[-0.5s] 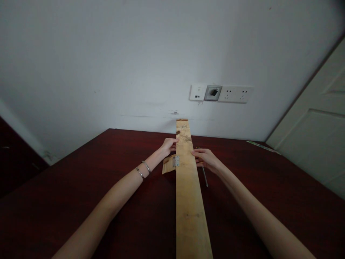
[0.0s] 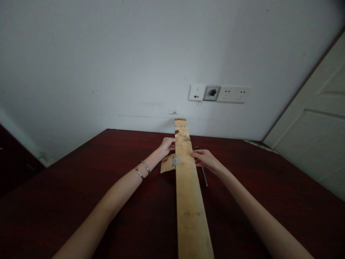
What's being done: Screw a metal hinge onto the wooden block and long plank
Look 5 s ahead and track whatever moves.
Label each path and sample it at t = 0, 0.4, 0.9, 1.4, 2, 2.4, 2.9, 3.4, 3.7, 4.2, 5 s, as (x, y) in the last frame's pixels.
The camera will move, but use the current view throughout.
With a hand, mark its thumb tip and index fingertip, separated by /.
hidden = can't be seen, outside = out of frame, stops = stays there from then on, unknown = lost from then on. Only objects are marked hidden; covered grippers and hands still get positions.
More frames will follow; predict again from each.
long wooden plank: (188, 182) (190, 183) (189, 184) (191, 184) (190, 186) (189, 189) (185, 196) (182, 198) (182, 199) (183, 198) (187, 195)
small wooden block with metal hinge: (168, 163) (169, 164) (168, 163) (167, 159) (166, 161) (165, 165) (162, 159) (175, 164) (177, 167) (178, 166) (161, 165)
left hand: (179, 141)/(179, 141) (178, 141)/(179, 140) (179, 139)/(179, 140) (176, 137)/(175, 140) (159, 173)/(168, 153) (158, 180)/(164, 155) (156, 162)/(162, 143) (184, 173)/(190, 146) (185, 178)/(194, 156) (187, 176)/(193, 156) (150, 175)/(162, 148)
right hand: (188, 153)/(188, 155) (192, 168)/(189, 166) (195, 184)/(191, 169) (198, 183)/(192, 168) (197, 184)/(191, 170) (195, 186)/(188, 172) (191, 188)/(186, 176) (188, 194)/(183, 180) (188, 198)/(183, 182) (189, 194)/(183, 178) (192, 189)/(185, 174)

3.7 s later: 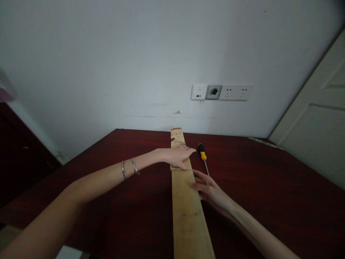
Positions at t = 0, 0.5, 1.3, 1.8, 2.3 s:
long wooden plank: (184, 187) (185, 186) (189, 184) (190, 180) (190, 177)
small wooden block with metal hinge: (180, 161) (181, 160) (165, 159) (168, 160) (169, 161)
left hand: (188, 170)/(196, 151) (190, 168)/(195, 151) (156, 168)/(167, 145) (158, 161)/(172, 142) (172, 137)/(192, 136)
right hand: (190, 185)/(185, 173) (190, 183)/(186, 170) (193, 178)/(187, 167) (195, 175)/(189, 163) (197, 177)/(190, 164)

